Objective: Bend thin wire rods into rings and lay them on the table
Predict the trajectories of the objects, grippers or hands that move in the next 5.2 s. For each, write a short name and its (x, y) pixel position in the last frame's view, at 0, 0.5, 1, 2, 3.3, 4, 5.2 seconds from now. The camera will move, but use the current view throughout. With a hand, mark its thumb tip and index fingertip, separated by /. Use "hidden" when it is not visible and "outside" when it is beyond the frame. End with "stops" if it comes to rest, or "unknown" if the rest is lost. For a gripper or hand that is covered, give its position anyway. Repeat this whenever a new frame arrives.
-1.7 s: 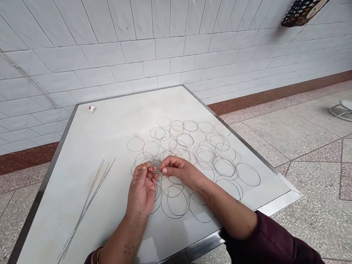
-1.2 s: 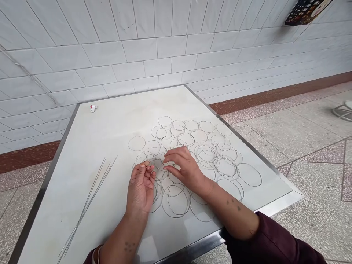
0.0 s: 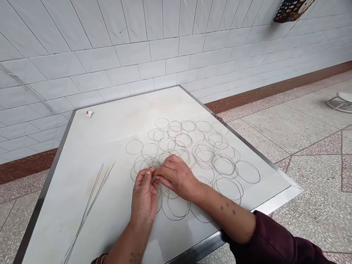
thin wire ring: (156, 169) (157, 170) (166, 172) (169, 173) (162, 167) (165, 169) (166, 175)
left hand: (149, 169)/(149, 172) (151, 169)/(150, 172) (161, 172)/(163, 175) (166, 175)/(168, 182) (158, 172)/(154, 175) (163, 176)/(159, 181) (162, 176)/(164, 180)
right hand: (157, 174)/(156, 177) (156, 175)/(156, 180) (165, 166)/(160, 169) (169, 171)/(166, 177) (168, 163)/(165, 163) (173, 158)/(170, 160) (166, 170)/(160, 170)

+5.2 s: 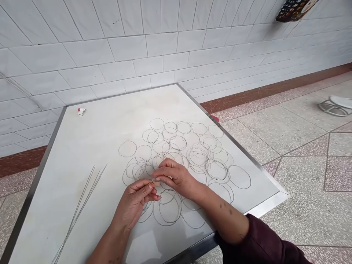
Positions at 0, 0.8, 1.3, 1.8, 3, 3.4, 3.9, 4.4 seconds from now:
thin wire ring: (158, 183) (161, 189) (161, 186) (160, 184) (149, 176) (146, 174) stops
left hand: (154, 183)/(156, 187) (156, 188)/(159, 192) (157, 188)/(157, 197) (154, 189)/(153, 200) (140, 184)/(139, 188) (134, 178)/(133, 180) (139, 179)/(138, 183) (137, 178)/(136, 183)
right hand: (158, 177)/(152, 177) (158, 186)/(155, 188) (156, 186)/(155, 184) (159, 176)/(158, 177) (160, 174)/(160, 173) (155, 184)/(154, 178) (152, 185)/(155, 185) (151, 183)/(153, 183)

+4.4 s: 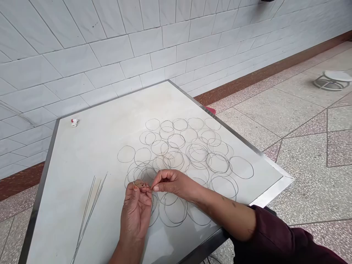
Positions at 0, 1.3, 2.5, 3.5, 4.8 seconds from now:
thin wire ring: (146, 180) (146, 179) (155, 183) (155, 182) (163, 191)
left hand: (137, 185)/(137, 190) (138, 184)/(135, 188) (148, 182)/(150, 183) (152, 184)/(154, 180) (155, 186)/(161, 185)
right hand: (152, 189)/(154, 188) (160, 180)/(162, 177) (160, 173)/(156, 175) (162, 170)/(157, 173) (159, 178)/(155, 181)

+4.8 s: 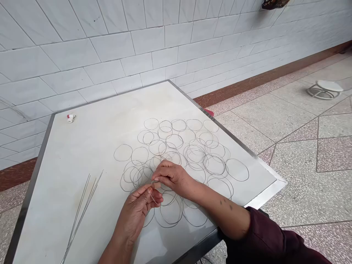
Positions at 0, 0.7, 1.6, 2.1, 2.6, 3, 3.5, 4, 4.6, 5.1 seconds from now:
thin wire ring: (159, 191) (159, 188) (151, 180) stops
left hand: (151, 186)/(158, 185) (152, 186)/(156, 184) (144, 186)/(144, 188) (143, 188)/(144, 188) (144, 188)/(146, 190) (144, 189)/(146, 190) (148, 191)/(151, 191) (148, 189)/(151, 188) (152, 192)/(154, 190) (151, 191)/(154, 188)
right hand: (156, 178)/(151, 181) (156, 175)/(152, 177) (150, 207)/(153, 158) (149, 206)/(152, 159) (149, 206)/(150, 164) (150, 205)/(154, 156) (151, 204)/(151, 167) (149, 204)/(155, 158) (151, 207)/(156, 161) (151, 206)/(153, 162)

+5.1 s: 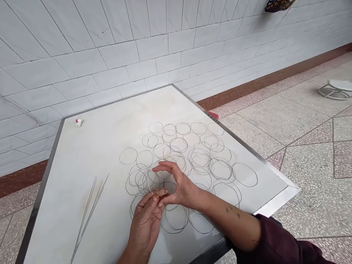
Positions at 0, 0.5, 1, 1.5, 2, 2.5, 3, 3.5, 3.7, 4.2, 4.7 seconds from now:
thin wire ring: (159, 183) (157, 178) (157, 177) (156, 176) (148, 178) (136, 155) (127, 156) stops
left hand: (157, 194)/(160, 192) (153, 188)/(156, 186) (152, 188)/(153, 183) (151, 186)/(153, 181) (143, 185)/(146, 182) (132, 148)/(136, 149) (132, 145)/(130, 143) (88, 213)/(89, 206) outside/(62, 254) (66, 239)/(61, 222) (73, 234)/(73, 213)
right hand: (157, 210)/(158, 165) (166, 170)/(164, 167) (167, 170)/(165, 167) (166, 171)/(164, 168) (170, 163)/(165, 165) (169, 164)/(164, 166) (168, 164)/(164, 169) (170, 164)/(164, 167) (170, 164)/(166, 167) (169, 169)/(166, 170) (168, 170)/(165, 171)

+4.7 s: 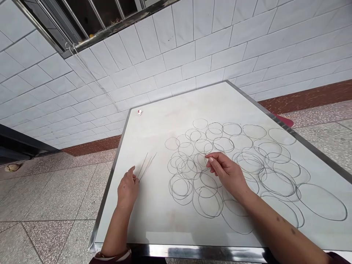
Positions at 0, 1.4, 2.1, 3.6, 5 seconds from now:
thin wire rod: (137, 178) (172, 176) (192, 160) (192, 158) (196, 156)
left hand: (134, 180)/(134, 168) (166, 176)/(158, 159) (187, 160)/(185, 154) (189, 157)/(188, 155) (190, 160)/(193, 153)
right hand: (210, 157)/(206, 159) (196, 175)/(190, 173) (211, 153)/(208, 157) (204, 158)/(201, 157) (207, 158)/(199, 153)

